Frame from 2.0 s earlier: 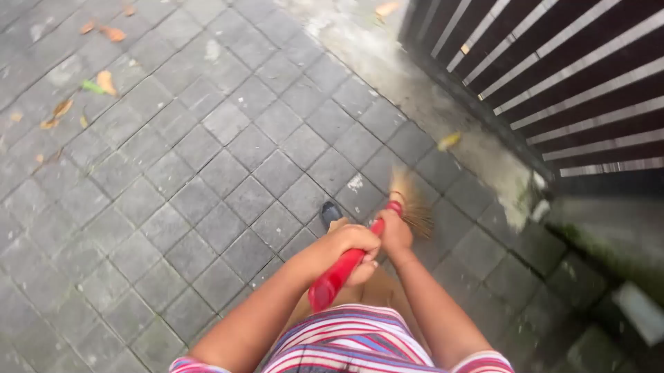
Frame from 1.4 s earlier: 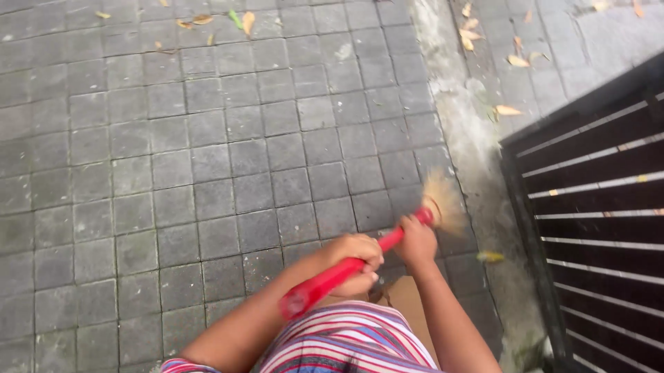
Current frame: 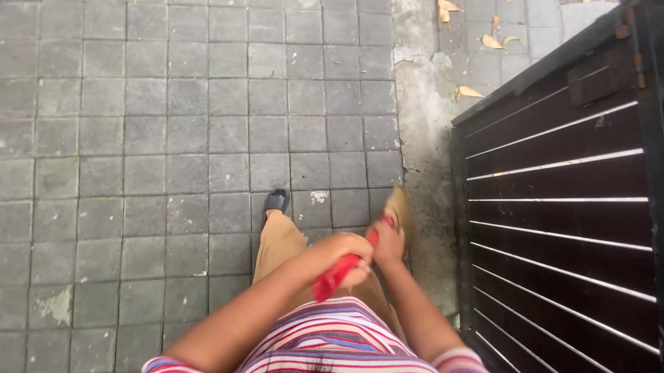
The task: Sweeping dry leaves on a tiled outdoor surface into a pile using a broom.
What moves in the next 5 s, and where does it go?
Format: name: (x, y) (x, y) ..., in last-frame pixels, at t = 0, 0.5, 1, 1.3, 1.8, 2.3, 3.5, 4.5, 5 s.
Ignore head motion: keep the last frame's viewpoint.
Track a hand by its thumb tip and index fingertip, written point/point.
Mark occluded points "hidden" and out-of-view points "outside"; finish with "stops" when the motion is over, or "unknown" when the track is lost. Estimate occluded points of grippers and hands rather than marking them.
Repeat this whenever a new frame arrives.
red-handled straw broom: (371, 238) (348, 213) (340, 182) (257, 85) outside (152, 96) outside outside outside
left hand: (363, 269)/(355, 266) (345, 270)/(332, 267) (313, 200)/(309, 200) (238, 105)/(219, 72) (140, 108)/(116, 96) (185, 146)/(184, 150) (250, 31)/(238, 34) (206, 18)/(196, 18) outside
right hand: (371, 237)/(372, 230) (351, 198)/(355, 194) (349, 191)/(347, 187) (275, 86)/(269, 87) outside (95, 52)/(113, 56) outside outside outside

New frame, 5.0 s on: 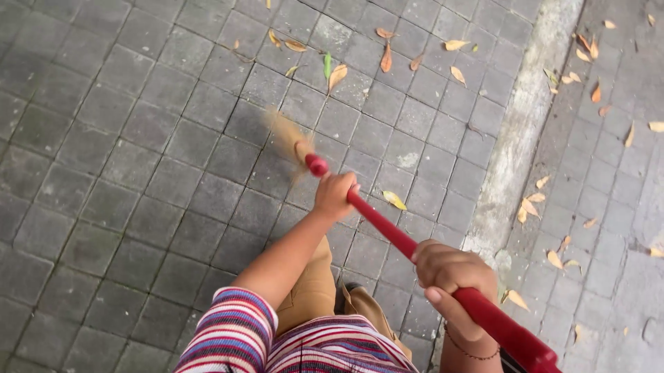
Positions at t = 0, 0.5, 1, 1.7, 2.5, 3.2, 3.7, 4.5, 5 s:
red-handled straw broom: (382, 225) (391, 222) (386, 150) (457, 291) (521, 282) (544, 191) (518, 178) (507, 163) (485, 123)
left hand: (356, 186)/(352, 190) (372, 215)/(360, 218) (373, 130)/(368, 130) (426, 283)/(429, 281) (469, 288)/(474, 285) (498, 186)/(501, 187) (491, 192)/(483, 184) (464, 191)/(464, 190) (444, 130)/(448, 131)
right hand: (427, 289)/(448, 303) (475, 237)/(483, 259) (469, 220)/(455, 236) (544, 364)/outside (654, 340)/outside outside (571, 137)/(579, 160) (586, 86)/(569, 110) (568, 83)/(553, 111)

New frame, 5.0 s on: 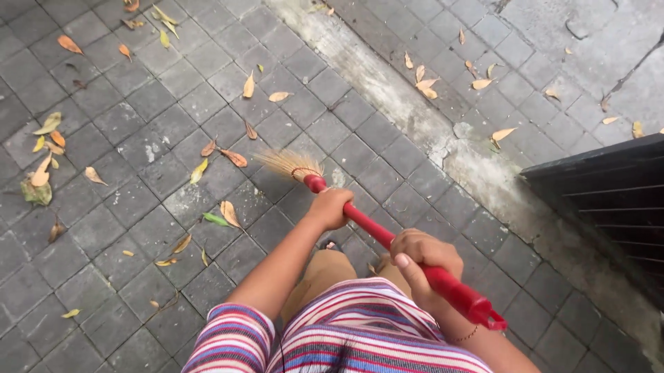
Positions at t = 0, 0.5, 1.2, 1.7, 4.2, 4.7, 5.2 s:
red-handled straw broom: (368, 225) (544, 281) (586, 292) (662, 277) (547, 200) (526, 225) (498, 205)
left hand: (344, 211)/(347, 209) (495, 262)/(500, 258) (500, 257)/(501, 255) (597, 269)/(595, 263) (551, 164)/(551, 170) (539, 179)/(538, 186) (521, 184)/(527, 194)
right hand: (395, 254)/(414, 273) (645, 349)/(645, 366) outside outside unknown

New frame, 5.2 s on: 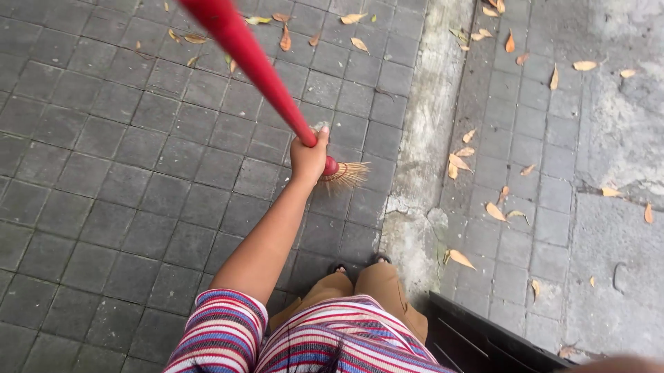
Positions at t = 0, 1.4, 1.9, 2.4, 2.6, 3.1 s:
red-handled straw broom: (285, 107) outside outside outside outside outside
yellow leaf: (256, 20) (256, 20) (256, 20) (256, 20) (256, 20) outside
narrow bright green leaf: hidden (221, 50) (221, 50) outside outside hidden
pale orange leaf: (237, 60) (237, 60) (237, 60) outside outside hidden
left hand: (324, 129)/(321, 143) outside outside outside outside outside

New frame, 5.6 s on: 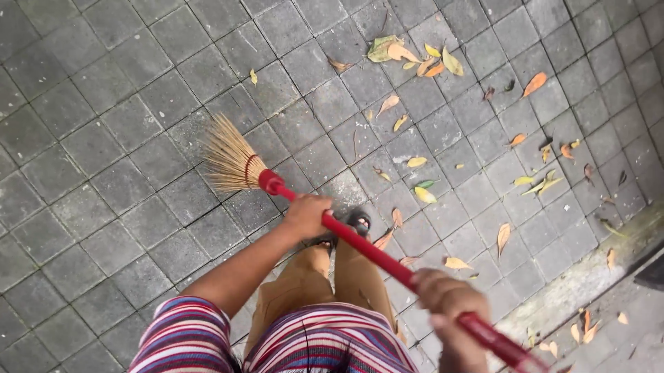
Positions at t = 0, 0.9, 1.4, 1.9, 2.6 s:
red-handled straw broom: (361, 245) (452, 206) (530, 223) (358, 134) (373, 94)
left hand: (335, 216)/(330, 218) (399, 199)/(400, 195) (500, 204)/(501, 201) (326, 139)/(326, 139) (364, 79)/(351, 80)
right hand: (443, 328)/(451, 337) (605, 270)/(602, 277) (619, 314)/(612, 322) (479, 142)/(471, 157) (465, 217)/(474, 215)

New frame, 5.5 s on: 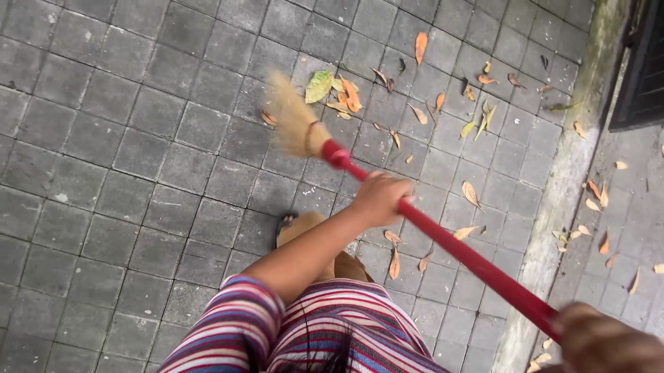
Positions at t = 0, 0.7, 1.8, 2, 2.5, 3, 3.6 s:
red-handled straw broom: (436, 234) (430, 120) outside (443, 278) (391, 142) outside (445, 106)
broad yellow-green leaf: (319, 86) (319, 86) (319, 86) (319, 86) (458, 38) outside outside
left hand: (408, 201)/(400, 202) (413, 124)/(407, 126) (390, 330)/(405, 333) (408, 300)/(427, 308) (470, 77)/(450, 64) outside (505, 45)/(494, 37)

